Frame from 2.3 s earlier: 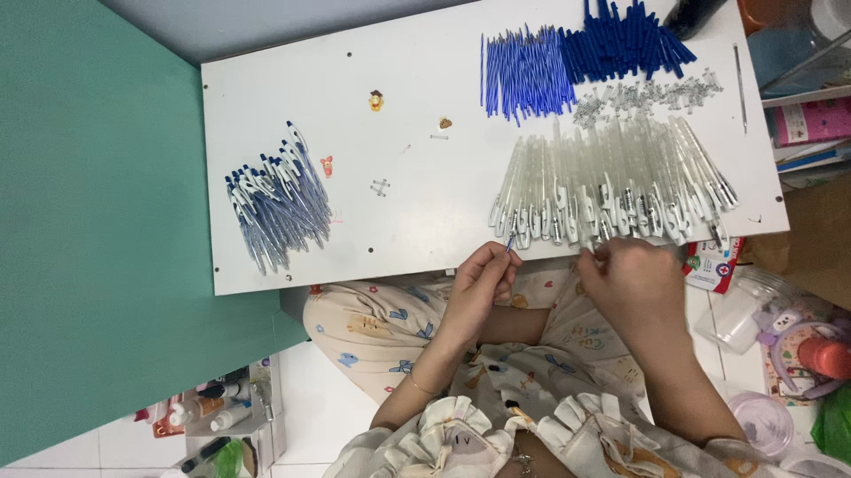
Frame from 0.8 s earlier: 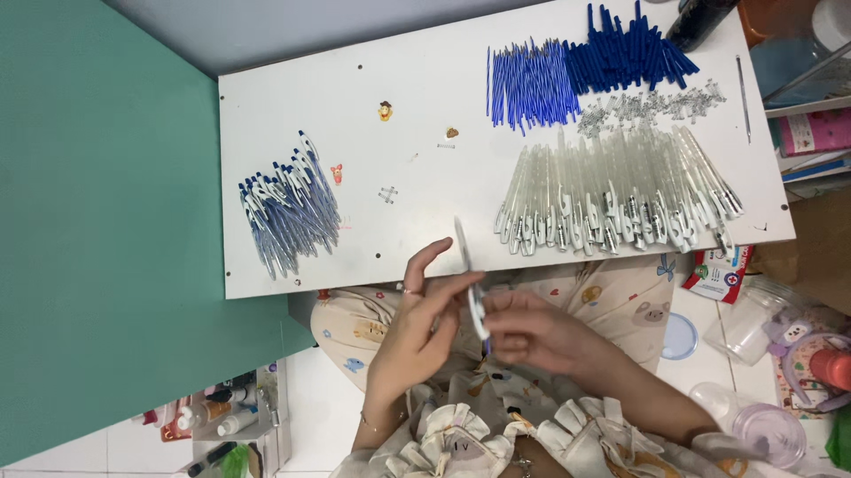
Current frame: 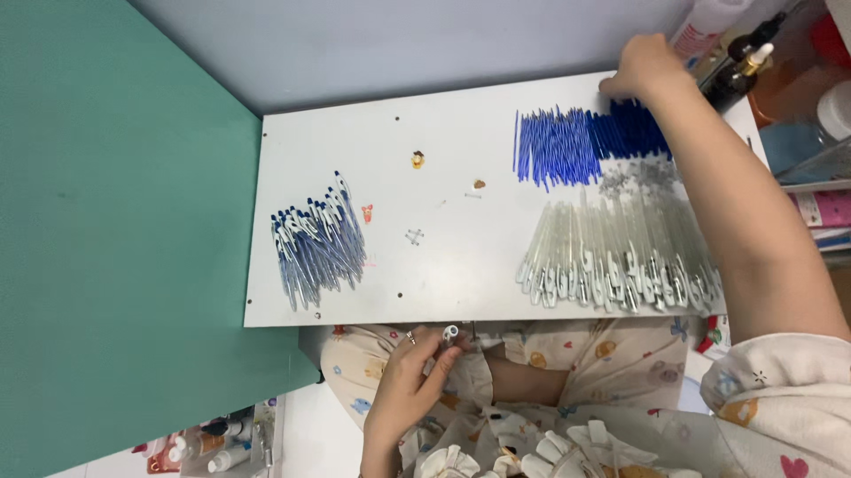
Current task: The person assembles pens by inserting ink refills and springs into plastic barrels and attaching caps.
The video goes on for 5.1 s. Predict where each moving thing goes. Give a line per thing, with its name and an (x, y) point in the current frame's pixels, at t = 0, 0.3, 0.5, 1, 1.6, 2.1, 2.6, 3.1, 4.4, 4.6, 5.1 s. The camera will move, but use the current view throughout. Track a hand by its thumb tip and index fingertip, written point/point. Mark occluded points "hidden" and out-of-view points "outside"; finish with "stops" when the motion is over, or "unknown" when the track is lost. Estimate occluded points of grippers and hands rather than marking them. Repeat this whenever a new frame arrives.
clear pen barrel with white clip: (449, 335) (454, 328) (451, 317) (509, 313) (542, 340) (566, 335) (563, 330) (561, 328) (567, 349) (567, 346) (565, 336)
dark blue pen plunger cap: hidden hidden (585, 42) (546, 321) (560, 351) (565, 327) (559, 300) (556, 298) (559, 325) (556, 325) (555, 311)
left hand: (453, 349)/(443, 364) (457, 340)/(457, 348) (463, 331)/(473, 323) (504, 328)/(503, 308) (538, 351)/(538, 333) (584, 368)/(583, 350) (584, 368)/(571, 367) (580, 370)/(585, 360) (585, 389)/(561, 395) (584, 386)/(571, 385) (587, 378)/(586, 362)
right hand: (604, 90)/(636, 79) (603, 111)/(616, 96) (587, 48)/(595, 55) (598, 315)/(557, 318) (609, 348)/(571, 346) (581, 347)/(552, 310) (573, 314)/(545, 272) (570, 316)/(541, 274) (561, 331)/(534, 305) (561, 331)/(534, 305) (561, 325)/(534, 287)

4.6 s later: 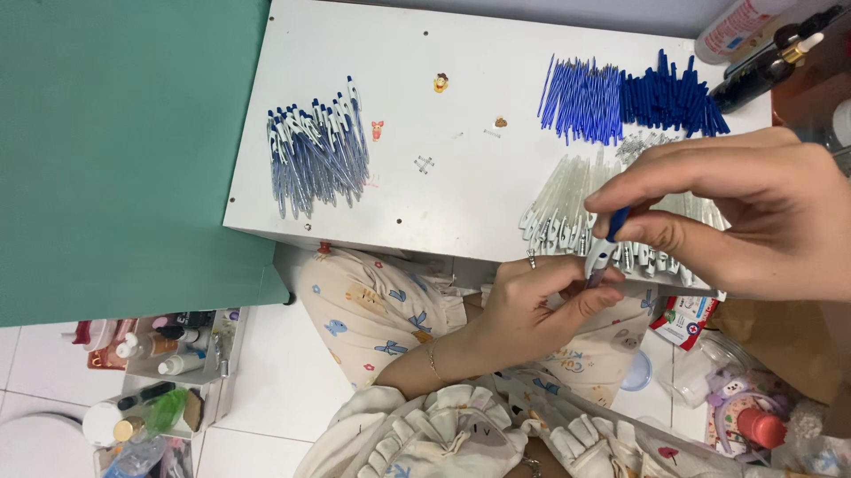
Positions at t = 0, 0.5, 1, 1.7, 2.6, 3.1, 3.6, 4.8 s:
clear pen barrel with white clip: (598, 260) (594, 254) (598, 254) (598, 251) (602, 252) (603, 251) (600, 244) (614, 247)
dark blue pen plunger cap: (617, 222) (612, 213) (617, 210) (621, 216) (629, 235) (636, 234) (633, 240) (653, 208)
left hand: (612, 296)/(592, 299) (611, 293)/(608, 282) (611, 293)/(605, 288) (614, 280)/(593, 283) (612, 273)/(598, 272) (609, 270)/(604, 252) (607, 249)/(605, 230) (616, 299)/(622, 270)
right hand: (619, 229)/(598, 199) (614, 228)/(596, 187) (625, 222)/(597, 203) (622, 225)/(598, 199) (637, 233)/(609, 220) (657, 238)/(638, 211) (786, 269)/(756, 250) (651, 215)/(641, 194)

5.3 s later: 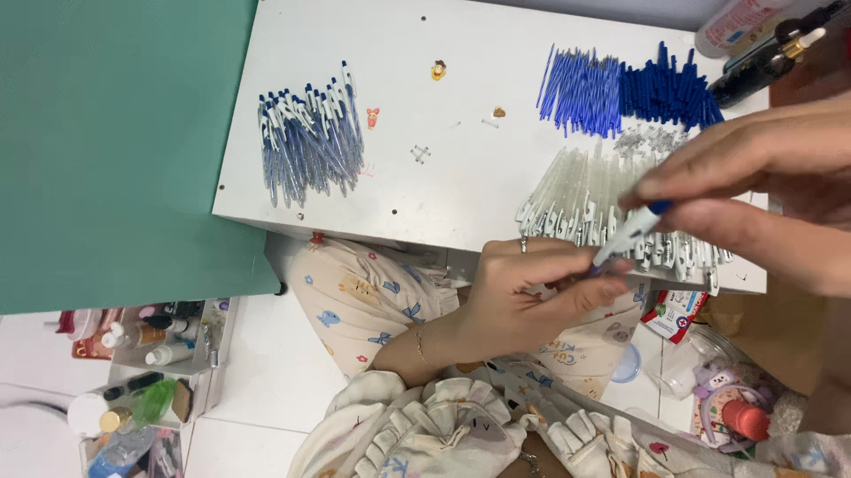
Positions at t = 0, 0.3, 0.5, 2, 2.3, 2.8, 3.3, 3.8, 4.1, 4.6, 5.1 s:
clear pen barrel with white clip: (620, 242) (395, 150) hidden hidden hidden hidden hidden hidden hidden hidden hidden
small metal spring: hidden hidden hidden (426, 165) (427, 170) (447, 166) (469, 163) (475, 167) hidden hidden hidden
blue ink refill: hidden hidden hidden hidden hidden hidden (513, 164) (505, 166) (509, 175) (486, 177) (496, 178)
left hand: (612, 287)/(620, 263) (401, 176)/(386, 178) (313, 156)/(303, 163) (410, 182)/(419, 169) (404, 179)/(420, 163) (444, 180)/(455, 169) (453, 170)/(468, 158) (461, 170)/(475, 164) (483, 186)/(493, 179) (486, 202)/(492, 197) (498, 207)/(504, 201)
right hand: (669, 221)/(632, 183) (661, 264)/(658, 214) (609, 303)/(606, 271) (578, 117)/(577, 116) (574, 100)/(588, 111) (578, 97)/(585, 118) (539, 165)/(534, 163) (544, 164)/(537, 167) (551, 163)/(540, 170) (574, 238)/(548, 221) (563, 231)/(554, 229)

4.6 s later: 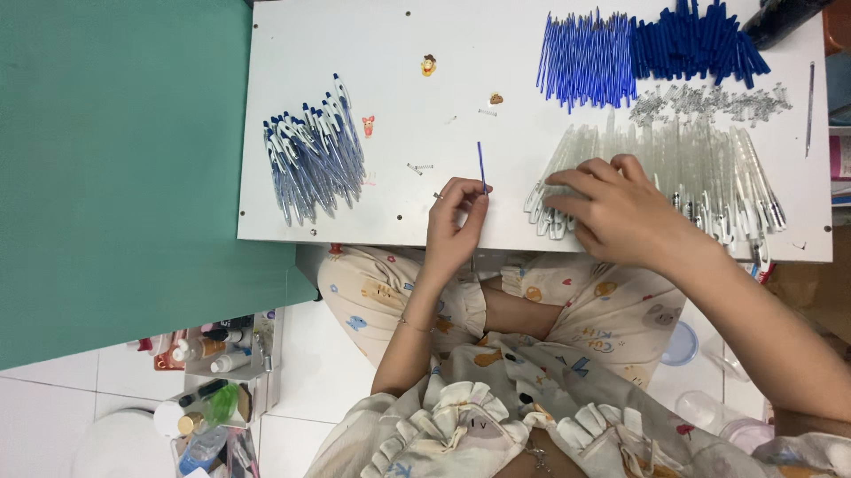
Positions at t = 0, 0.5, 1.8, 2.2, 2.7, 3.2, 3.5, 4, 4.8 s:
blue ink refill: (481, 170) (490, 170) (505, 161) (503, 167) (486, 173) (451, 166) (431, 180) (473, 182) hidden
clear pen barrel with white clip: hidden hidden hidden hidden hidden hidden (502, 210) (489, 223) (458, 246)
left hand: (484, 196)/(490, 190) (496, 199)/(501, 193) (502, 190)/(507, 186) (499, 197)/(506, 192) (487, 200)/(492, 196) (473, 188)/(477, 185) (467, 196)/(470, 191) (505, 223)/(522, 207) (469, 249)/(485, 235)
right hand: (583, 223)/(553, 207) (571, 216)/(561, 215) (506, 222)/(540, 169) (521, 213)/(564, 165) (526, 216)/(512, 190) (517, 200)/(514, 193) (501, 214)/(503, 203) (499, 251)/(496, 231) outside

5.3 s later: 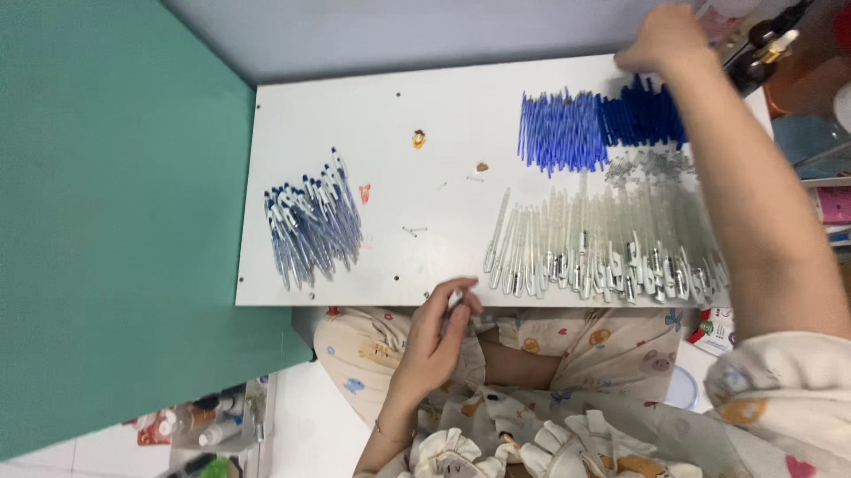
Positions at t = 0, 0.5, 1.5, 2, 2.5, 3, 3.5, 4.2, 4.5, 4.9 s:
clear pen barrel with white clip: (456, 297) (502, 275) (565, 290) (568, 298) (560, 300) (560, 326) (555, 365) (280, 248) (284, 228) hidden
dark blue pen plunger cap: hidden (590, 232) (573, 280) (567, 265) (559, 266) (542, 261) (551, 295) hidden hidden hidden
left hand: (461, 303)/(473, 280) (510, 292)/(515, 263) (580, 307)/(559, 273) (582, 318)/(565, 280) (577, 320)/(559, 302) (572, 329)/(557, 291) (569, 377)/(556, 320) (288, 240)/(290, 246) (293, 220)/(277, 221) (329, 234)/(317, 225)
right hand: (619, 56)/(639, 32) (589, 242)/(583, 232) (544, 309)/(561, 290) (541, 290)/(565, 284) (531, 288)/(553, 297) (542, 279)/(518, 239) (553, 308)/(538, 290) (620, 323)/(614, 302) (611, 327)/(606, 313) (597, 333)/(591, 319)

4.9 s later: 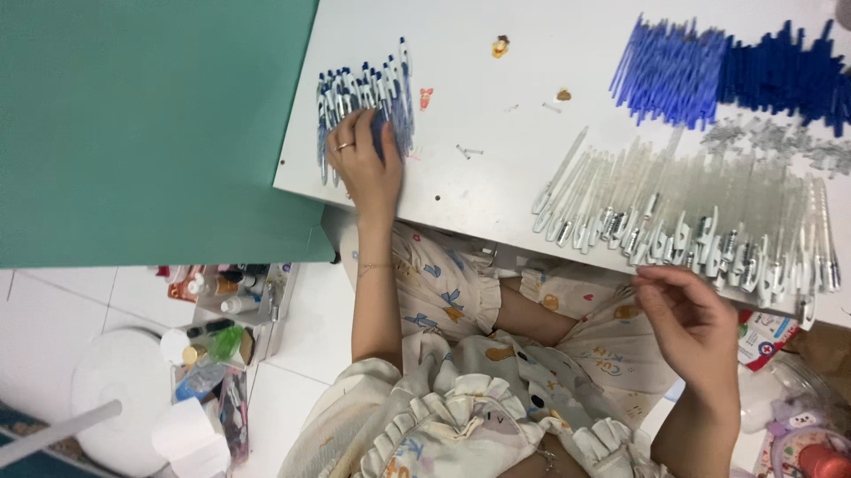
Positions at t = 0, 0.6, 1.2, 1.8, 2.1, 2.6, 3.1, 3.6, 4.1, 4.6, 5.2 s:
small metal spring: (472, 151) (472, 151) (476, 154) (506, 142) (496, 153) (504, 163) (505, 174) (551, 206) (598, 226) (585, 224) hidden
blue ink refill: hidden hidden hidden (562, 164) (555, 161) (563, 163) (550, 180) (562, 218) (605, 249) (595, 246) (586, 245)
clear pen barrel with white clip: (560, 170) (560, 170) (560, 170) (560, 170) (560, 170) (560, 170) (560, 170) (560, 170) (567, 167) (550, 194) (541, 174)
left hand: (384, 124)/(373, 110) (459, 156)/(465, 149) (459, 157)/(467, 150) (474, 146)/(494, 138) (472, 147)/(490, 150) (475, 154)/(495, 159) (479, 164)/(500, 167) (505, 173)/(519, 163) (538, 183)/(559, 179) (535, 174)/(557, 180) (540, 172)/(549, 182)
right hand: (643, 290)/(642, 274) (645, 86)/(670, 105) (671, 78)/(676, 103) (610, 176)/(603, 173) (600, 167)/(597, 169) (609, 166)/(605, 169) (599, 180)/(592, 182) (580, 230)/(576, 230) (618, 276)/(617, 273) stops

